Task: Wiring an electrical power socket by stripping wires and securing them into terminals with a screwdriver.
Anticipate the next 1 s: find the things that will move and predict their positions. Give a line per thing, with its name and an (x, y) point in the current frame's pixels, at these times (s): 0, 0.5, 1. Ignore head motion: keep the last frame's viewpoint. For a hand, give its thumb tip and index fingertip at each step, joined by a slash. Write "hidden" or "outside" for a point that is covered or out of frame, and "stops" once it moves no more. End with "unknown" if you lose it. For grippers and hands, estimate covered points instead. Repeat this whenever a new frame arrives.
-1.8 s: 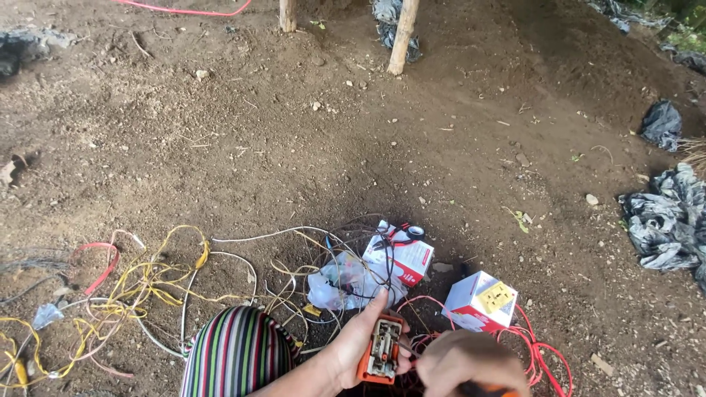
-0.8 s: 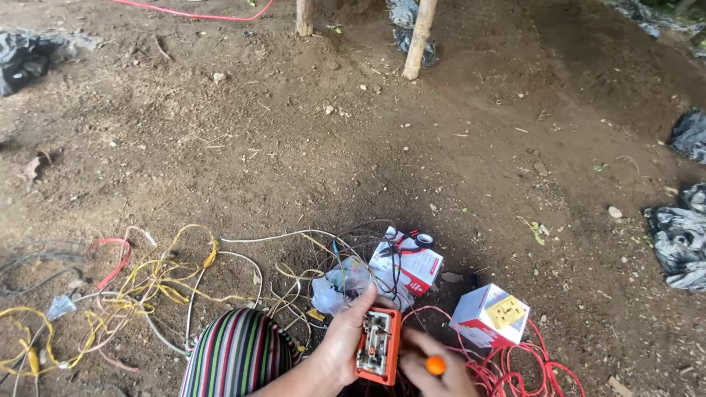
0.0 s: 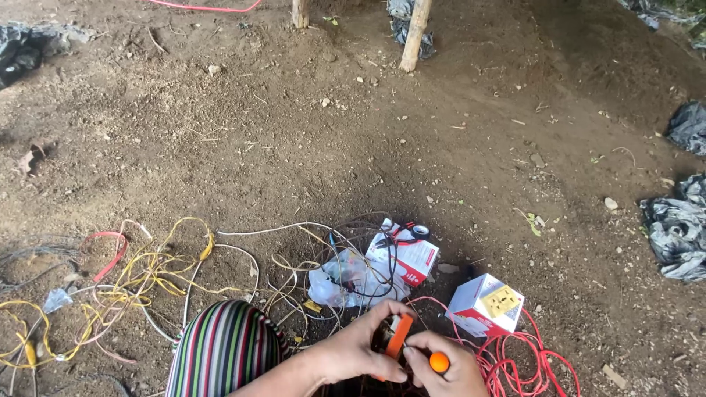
orange and black screwdriver: (438, 363) (440, 369) (456, 362)
left hand: (394, 375)/(409, 320) (378, 366)/(416, 332) (395, 380)/(412, 312)
right hand: (411, 359)/(407, 353) (412, 369)/(406, 368) (431, 358)/(428, 348)

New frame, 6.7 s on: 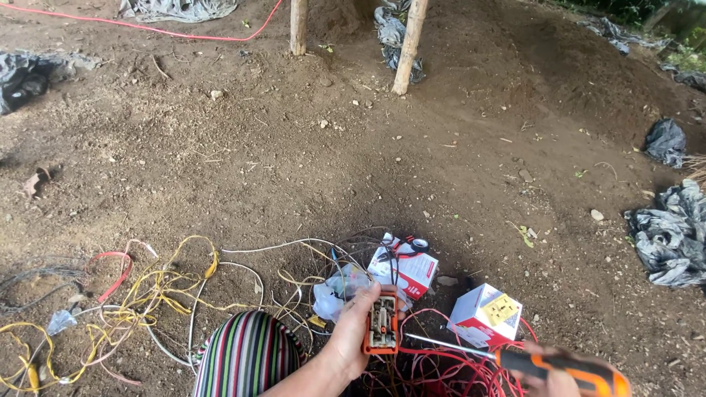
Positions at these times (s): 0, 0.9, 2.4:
orange and black screwdriver: (518, 361) (482, 346) (456, 373)
right hand: (552, 355)/(557, 348) (515, 350)/(538, 346) (474, 382)/(476, 372)

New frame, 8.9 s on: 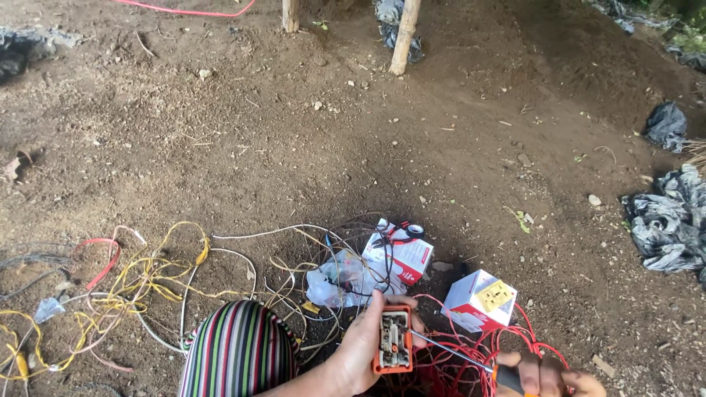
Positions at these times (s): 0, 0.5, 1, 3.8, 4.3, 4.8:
orange and black screwdriver: (502, 375) (492, 373) (491, 372) hidden hidden (481, 390)
left hand: (372, 290)/(413, 304) (366, 290)/(402, 295) (368, 292)/(401, 294) (392, 307)/(416, 328) (388, 296)/(415, 327) (378, 287)/(409, 308)

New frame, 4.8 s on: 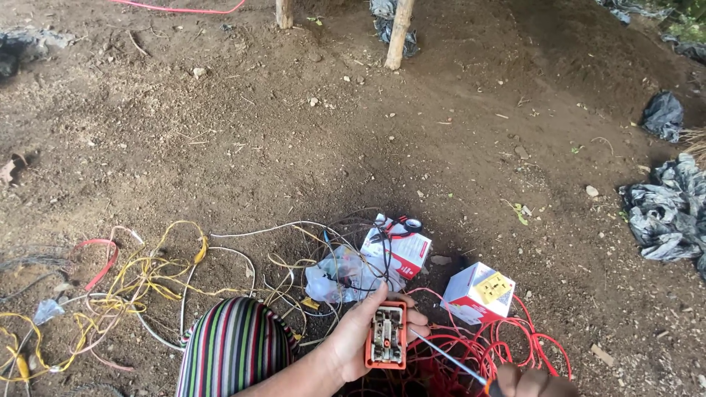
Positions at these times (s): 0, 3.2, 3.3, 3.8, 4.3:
orange electrical socket: (387, 335) (377, 334) (384, 337) (399, 333) (389, 379)
orange and black screwdriver: (483, 383) (454, 386) (431, 365) (429, 334) (423, 379)
left hand: (378, 283)/(409, 303) (389, 304)/(404, 301) (393, 307)/(413, 304) (410, 305)/(395, 284) outside/(414, 366)
right hand: (549, 394)/outside (426, 389)/(430, 361) (416, 377)/(416, 348) (408, 343)/(408, 334) (407, 391)/(412, 390)

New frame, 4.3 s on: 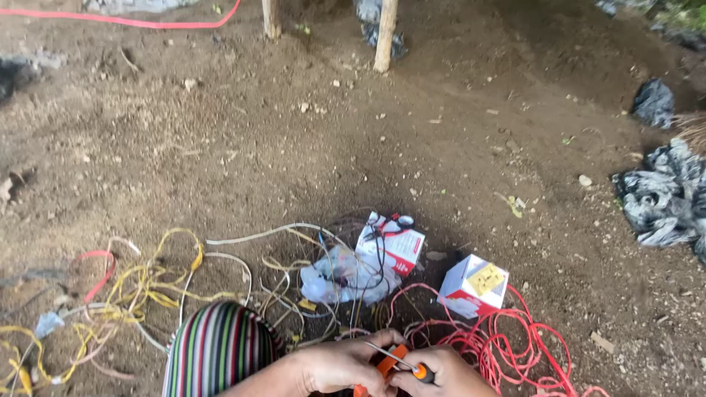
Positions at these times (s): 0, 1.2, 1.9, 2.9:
orange electrical socket: (381, 369) (386, 339) (386, 330) (343, 345)
orange and black screwdriver: (418, 371) (444, 362) (434, 350) (521, 302)
left hand: (377, 388)/(406, 357) (392, 368)/(399, 313) (390, 351)/(394, 305) (336, 361)/(338, 320)
right hand: (402, 383)/(407, 381) (417, 361)/(411, 352) (410, 348)/(405, 336) (515, 311)/(519, 299)

